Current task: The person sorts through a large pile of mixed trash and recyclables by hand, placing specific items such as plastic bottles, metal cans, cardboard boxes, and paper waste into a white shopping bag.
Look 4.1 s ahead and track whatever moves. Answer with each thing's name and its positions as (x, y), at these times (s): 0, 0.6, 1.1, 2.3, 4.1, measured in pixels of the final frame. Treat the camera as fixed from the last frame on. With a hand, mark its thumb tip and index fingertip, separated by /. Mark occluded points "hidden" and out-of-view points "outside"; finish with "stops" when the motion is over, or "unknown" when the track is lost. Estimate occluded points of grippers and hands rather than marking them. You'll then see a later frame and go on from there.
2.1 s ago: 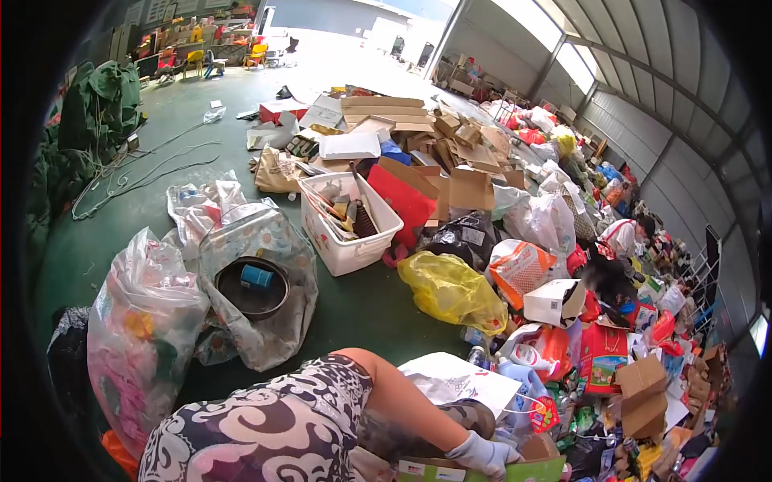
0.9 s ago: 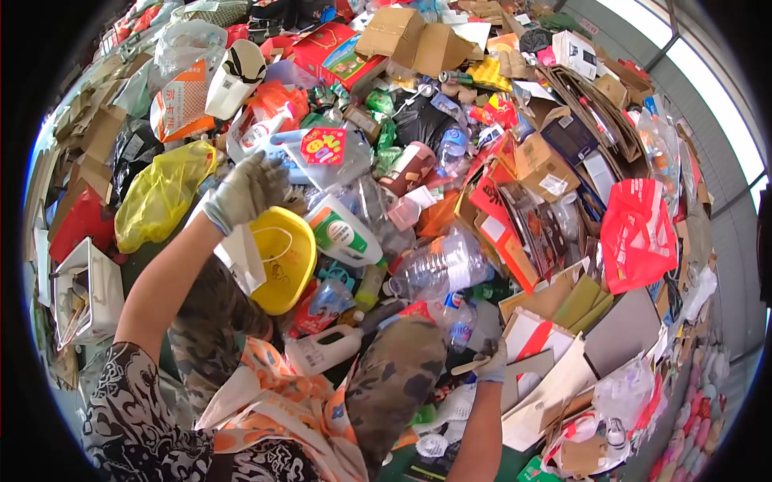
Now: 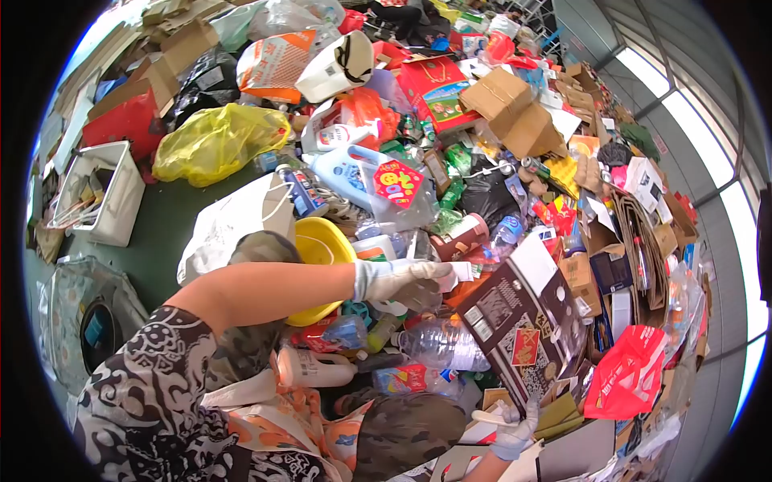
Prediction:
dark brown flattened box: (525, 319) (182, 24) hidden hidden hidden
red flattened box: (545, 344) (545, 344) (536, 327) (485, 302) hidden
left hand: (446, 268)/(444, 282) (143, 58)/(154, 51) (386, 227)/(387, 233) (407, 308)/(409, 313) unknown
right hand: (532, 398)/(529, 400) (460, 441)/(456, 443) (491, 364)/(496, 361) (515, 347)/(529, 330) unknown

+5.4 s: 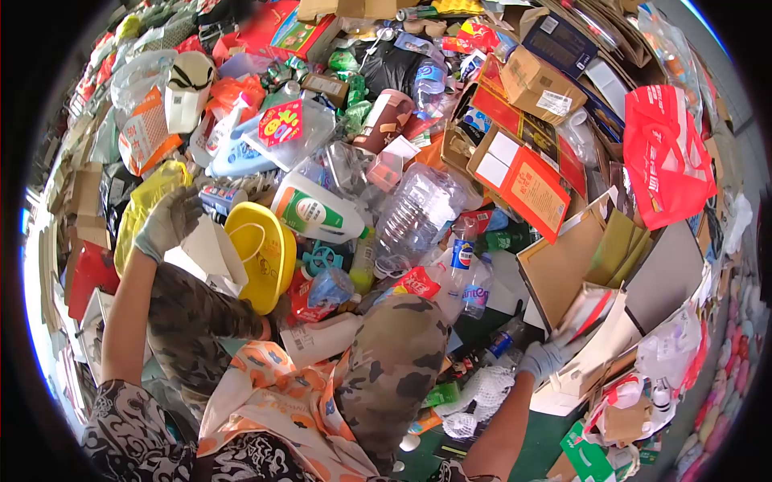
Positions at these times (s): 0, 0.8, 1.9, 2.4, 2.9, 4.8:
white flat box with red stripe: (585, 316) (488, 388) (532, 347) (549, 339) (578, 352) hidden
left hand: (181, 186)/(195, 190) (189, 193)/(213, 188) (61, 357)/(64, 349) (110, 319)/(120, 318) (108, 241)/(119, 236) unknown
right hand: (545, 343)/(575, 328) (614, 410)/(633, 388) (522, 367)/(539, 363) (497, 344)/(533, 334) (543, 369)/(565, 363) (412, 479)/(412, 481)

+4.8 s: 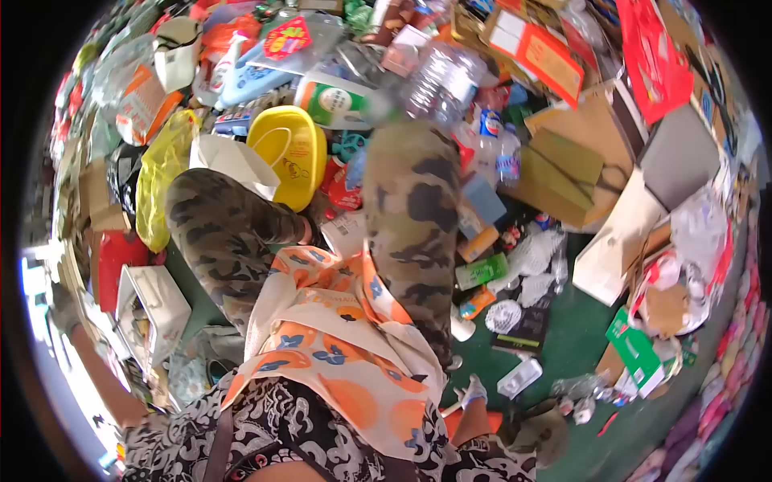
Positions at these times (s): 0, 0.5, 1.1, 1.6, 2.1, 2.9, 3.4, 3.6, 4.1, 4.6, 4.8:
brown cardboard tube: hidden (434, 342) (502, 160) (408, 33) hidden hidden hidden hidden hidden hidden hidden
white ANTA shopping bag: (233, 165) (233, 165) (233, 165) (214, 184) (232, 186) (228, 173) (225, 169) (225, 169) (225, 169) (202, 212) (232, 189)
black package with green stripe: (522, 325) (522, 325) hidden hidden hidden (525, 324) (597, 250) (594, 142) (237, 84) hidden hidden
small orange can: (478, 302) (478, 302) (556, 129) (541, 122) (529, 117) stops
left hand: (53, 298)/(57, 279) (184, 81)/(202, 79) (223, 109)/(225, 99) (228, 161)/(199, 153) (188, 193)/(173, 181) (224, 141)/(219, 134) (452, 127)/(453, 87) (564, 188)/(554, 88) (222, 80)/(226, 68) (238, 206)/(240, 194) (238, 188)/(241, 173)
right hand: (473, 374)/(472, 379) (447, 345)/(437, 351) (519, 159)/(531, 162) (423, 16)/(447, 2) (236, 153)/(243, 125) (517, 338)/(509, 342) (587, 266)/(601, 257) (581, 217)/(593, 184) (463, 131)/(463, 117) (484, 331)/(483, 333) (494, 337)/(492, 340)

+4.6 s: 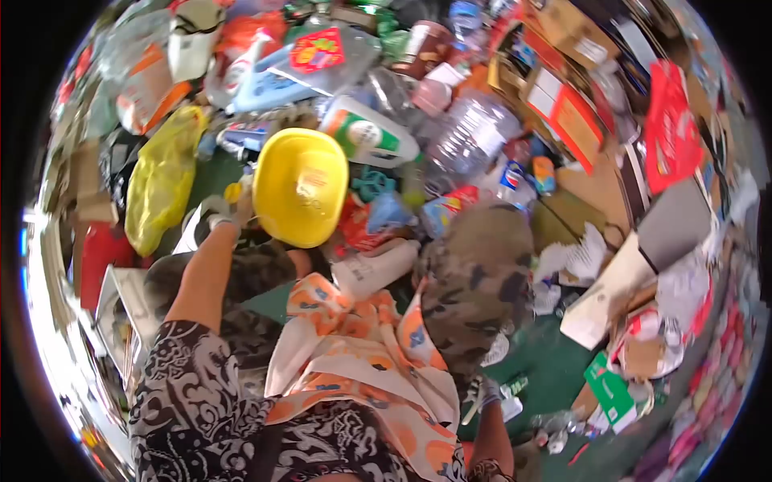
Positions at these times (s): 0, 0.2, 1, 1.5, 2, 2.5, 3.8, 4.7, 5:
white ANTA shopping bag: (203, 227) (239, 209) (213, 253) (200, 280) stops
glass pot lid: (506, 326) (506, 326) (540, 340) (357, 253) (155, 344) (203, 409) stops
green plastic bottle: (507, 272) (507, 272) (507, 272) hidden hidden hidden (522, 267) (497, 286) (497, 286)
white cylindrical bottle: (469, 311) (469, 311) (469, 311) hidden hidden hidden (517, 237) hidden hidden
round white foam net: (495, 349) (495, 349) (495, 349) hidden hidden hidden (502, 263) (507, 199) hidden
left hand: (245, 229)/(247, 216) (250, 213)/(254, 196) (230, 161)/(240, 143) (300, 235)/(351, 192) (169, 370)/(166, 362) (171, 324)/(178, 311) (358, 93)/(366, 99) (355, 113)/(366, 113) (334, 100)/(344, 99)
right hand: (478, 373)/(477, 375) (485, 377)/(483, 379) (545, 339)/(547, 337) (429, 170)/(392, 165) (165, 259)/(176, 246) (540, 114)/(532, 111) (475, 274)/(479, 271) (489, 230)/(503, 223) (478, 256)/(503, 228)

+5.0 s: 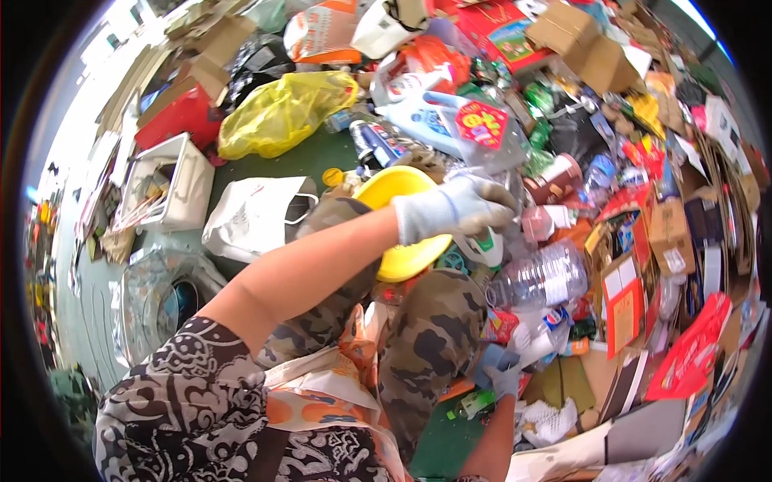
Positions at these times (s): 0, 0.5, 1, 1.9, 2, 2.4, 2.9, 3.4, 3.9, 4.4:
blue square tin: (495, 365) (606, 244) (169, 277) hidden hidden hidden hidden hidden (156, 298) (156, 298)
small white plastic tray: hidden hidden hidden outside outside outside (438, 460) (538, 399) (556, 335) (542, 310)
small green packet: hidden hidden hidden outside outside outside (458, 438) (574, 383) (596, 307) (585, 274)
white plastic jug with handle: hidden hidden hidden hidden hidden hidden hidden (404, 328) (522, 294) (526, 240)
left hand: (511, 220)/(512, 219) (534, 254)/(544, 168) (144, 297)/(162, 282) (434, 172)/(447, 159) (459, 202)/(471, 187) (479, 187)/(483, 176) (404, 326)/(403, 320) (395, 335)/(377, 315) (501, 283)/(493, 256) (373, 360)/(393, 347)
right hand: (487, 371)/(519, 362) (630, 290)/(642, 265) (476, 202)/(484, 180) (337, 465)/(334, 466) (334, 468)/(333, 469) outside (445, 435)/(452, 440) (558, 400)/(570, 386) (572, 334)/(580, 315) (564, 304)/(572, 287)

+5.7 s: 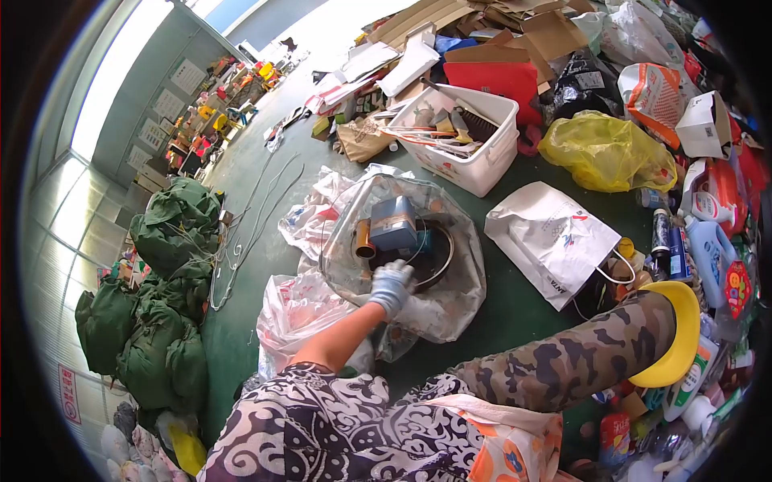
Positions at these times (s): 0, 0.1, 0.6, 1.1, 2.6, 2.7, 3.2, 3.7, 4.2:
white ANTA shopping bag: (552, 241) (552, 241) (552, 241) (552, 241) (736, 298) (729, 346) (686, 364) (688, 336) (706, 301)
black package with green stripe: hidden hidden hidden hidden hidden hidden (724, 352) (706, 314) (734, 268)
translucent floral storage bag: (404, 257) (404, 257) (421, 258) (424, 265) (453, 210) stops
left hand: (407, 285)/(409, 273) (437, 320)/(443, 302) (424, 326)/(439, 315) (404, 267)/(403, 253) (737, 227)/(758, 211) unknown

